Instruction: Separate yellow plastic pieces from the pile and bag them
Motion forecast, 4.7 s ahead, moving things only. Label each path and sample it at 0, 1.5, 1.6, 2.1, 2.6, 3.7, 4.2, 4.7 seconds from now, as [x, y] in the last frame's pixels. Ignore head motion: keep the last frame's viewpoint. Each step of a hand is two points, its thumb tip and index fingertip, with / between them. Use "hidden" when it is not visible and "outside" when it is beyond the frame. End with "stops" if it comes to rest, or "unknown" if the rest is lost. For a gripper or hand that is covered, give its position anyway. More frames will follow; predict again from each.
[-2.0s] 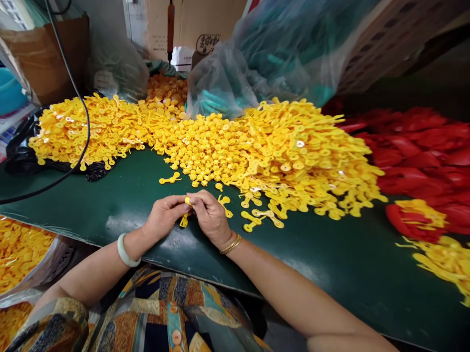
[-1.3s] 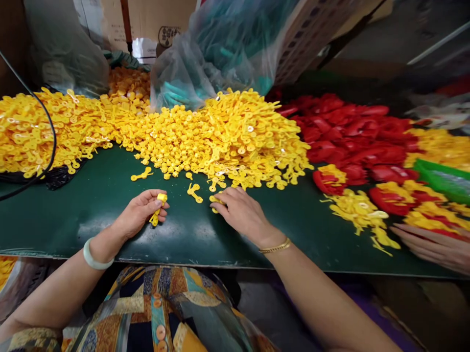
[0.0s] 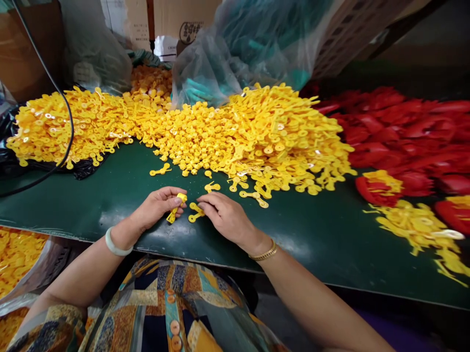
yellow plastic link assembly: [176, 207] [180, 211] [181, 214] [180, 214] [182, 214] [182, 209] [104, 281] hidden
yellow plastic link with prong: [196, 212] [194, 210] [196, 208] [196, 219] [196, 214] [187, 206] [108, 284] hidden
yellow plastic link with prong: [211, 188] [211, 188] [211, 188] [211, 188] [211, 188] [211, 188] [211, 188] [197, 197]
left hand: [183, 199]/[185, 194] [183, 201]/[186, 197] [184, 204]/[188, 200] [182, 203]/[186, 198] [182, 202]/[187, 198] [181, 204]/[186, 198] [114, 264]/[120, 268] [176, 192]/[178, 184]
right hand: [200, 203]/[196, 203] [199, 210]/[196, 211] [199, 208]/[197, 211] [196, 209]/[194, 203] [195, 206]/[193, 198] [187, 212]/[182, 193] [198, 209]/[192, 203] [202, 202]/[205, 206]

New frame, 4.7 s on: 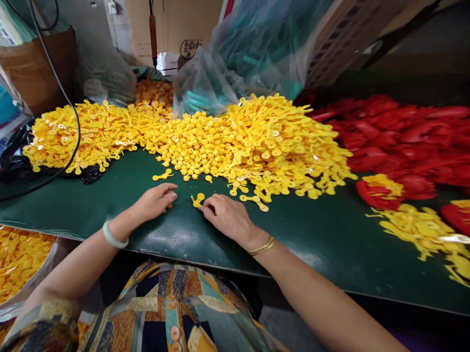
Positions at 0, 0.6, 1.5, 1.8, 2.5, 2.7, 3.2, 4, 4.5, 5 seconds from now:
yellow plastic link with prong: [198, 200] [194, 195] [209, 191] [206, 199] [198, 193] [191, 197] [211, 184] [210, 189] [209, 190] [205, 190]
yellow plastic link with prong: [162, 175] [162, 175] [162, 175] [167, 174] [179, 186] [175, 184] [172, 190] [188, 182] [184, 184] [185, 187]
left hand: [178, 195]/[180, 188] [193, 195]/[189, 197] [189, 197]/[188, 202] [162, 176]/[161, 176] [178, 187]/[176, 181] [177, 184]/[173, 176] [177, 180]/[178, 177] [195, 185]/[191, 178] [192, 183]/[193, 175] [196, 185]/[194, 179]
right hand: [203, 206]/[206, 210] [205, 194]/[197, 188] [211, 187]/[206, 189] [203, 191]/[198, 194] [191, 191]/[189, 191] [186, 196]/[183, 198] [206, 178]/[204, 172] [205, 183]/[200, 178] [202, 186]/[196, 179] [200, 186]/[195, 180]

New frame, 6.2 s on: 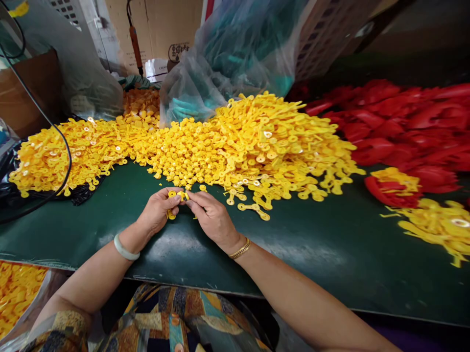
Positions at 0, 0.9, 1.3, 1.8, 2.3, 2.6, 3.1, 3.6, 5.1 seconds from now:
yellow plastic link with prong: [189, 202] [188, 209] [188, 212] [188, 208] [189, 206] [190, 205] [190, 204] [190, 204] hidden
yellow plastic link with prong: [172, 203] [176, 202] [175, 200] [174, 207] [177, 208] [185, 203] [183, 207] [181, 206] hidden
left hand: [183, 195]/[183, 191] [185, 203]/[189, 198] [186, 202]/[186, 196] [178, 192]/[185, 191] [183, 194]/[187, 192] [185, 201]/[188, 190] [183, 201]/[189, 191] [185, 200]/[186, 191] [69, 277]/[78, 267]
right hand: [192, 200]/[182, 193] [187, 208]/[179, 195] [187, 203]/[180, 202] [186, 204]/[184, 198] [188, 201]/[186, 197] [188, 198]/[188, 196] [189, 199]/[188, 192] [189, 198]/[188, 194] [197, 189]/[199, 187]

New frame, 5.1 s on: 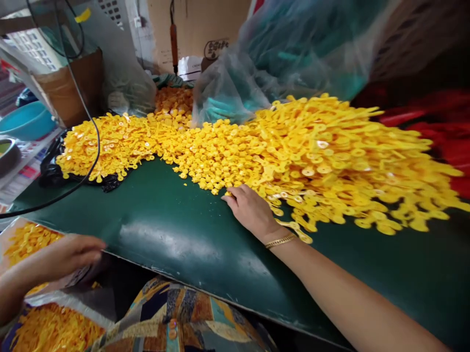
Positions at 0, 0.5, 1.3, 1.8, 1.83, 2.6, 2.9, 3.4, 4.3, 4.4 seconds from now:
yellow plastic link with prong: hidden hidden [201, 209] [197, 218] [197, 218] [200, 223] [202, 225] [194, 217] [200, 229] [199, 228]
small yellow plastic connector: [228, 194] [221, 197] [213, 203] [205, 205] [204, 205] [204, 211] [209, 216] [199, 207] [205, 221] [205, 220]
left hand: [97, 257]/[104, 250] [132, 168]/[135, 169] [201, 202]/[205, 197] [202, 208]/[206, 204] [201, 208]/[206, 205] [204, 216]/[205, 205] [209, 223]/[210, 212] [199, 212]/[200, 203] [205, 226]/[209, 220] [205, 224]/[210, 219]
right hand: [226, 196]/[228, 194] [219, 198]/[220, 196] [216, 205]/[210, 198] [208, 209]/[202, 202] [208, 209]/[201, 203] [211, 209]/[208, 213] [259, 215]/[265, 219] [240, 237]/[234, 227] [217, 219]/[215, 209] [217, 218]/[215, 207]

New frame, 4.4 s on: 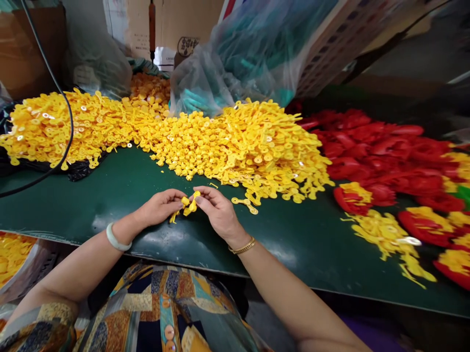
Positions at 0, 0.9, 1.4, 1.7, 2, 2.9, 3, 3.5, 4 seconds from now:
right hand: [196, 197]/[193, 189] [191, 200]/[188, 194] stops

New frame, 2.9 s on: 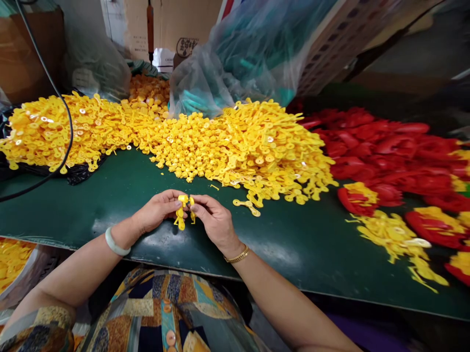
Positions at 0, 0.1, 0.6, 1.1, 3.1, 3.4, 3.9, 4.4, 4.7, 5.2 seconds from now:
flat yellow plastic link: [247, 205] [247, 205] [247, 205] [247, 205] [247, 205] [247, 205] [244, 204] [209, 217] [194, 212] [188, 216]
left hand: [184, 202]/[186, 198] [184, 202]/[186, 199] [184, 202]/[187, 199] [186, 205]/[188, 201] [89, 272]/[102, 255] [137, 229]/[142, 225] [136, 214]/[138, 209] [159, 209]/[162, 207] [189, 201]/[190, 201] [187, 201]/[188, 203]
right hand: [192, 205]/[188, 197] [192, 205]/[188, 198] [192, 205]/[189, 198] [191, 205]/[187, 199] [209, 198]/[209, 191] [258, 249]/[251, 233] [254, 211]/[247, 203] [208, 212]/[212, 217] [191, 208]/[196, 211] [191, 208]/[191, 211]

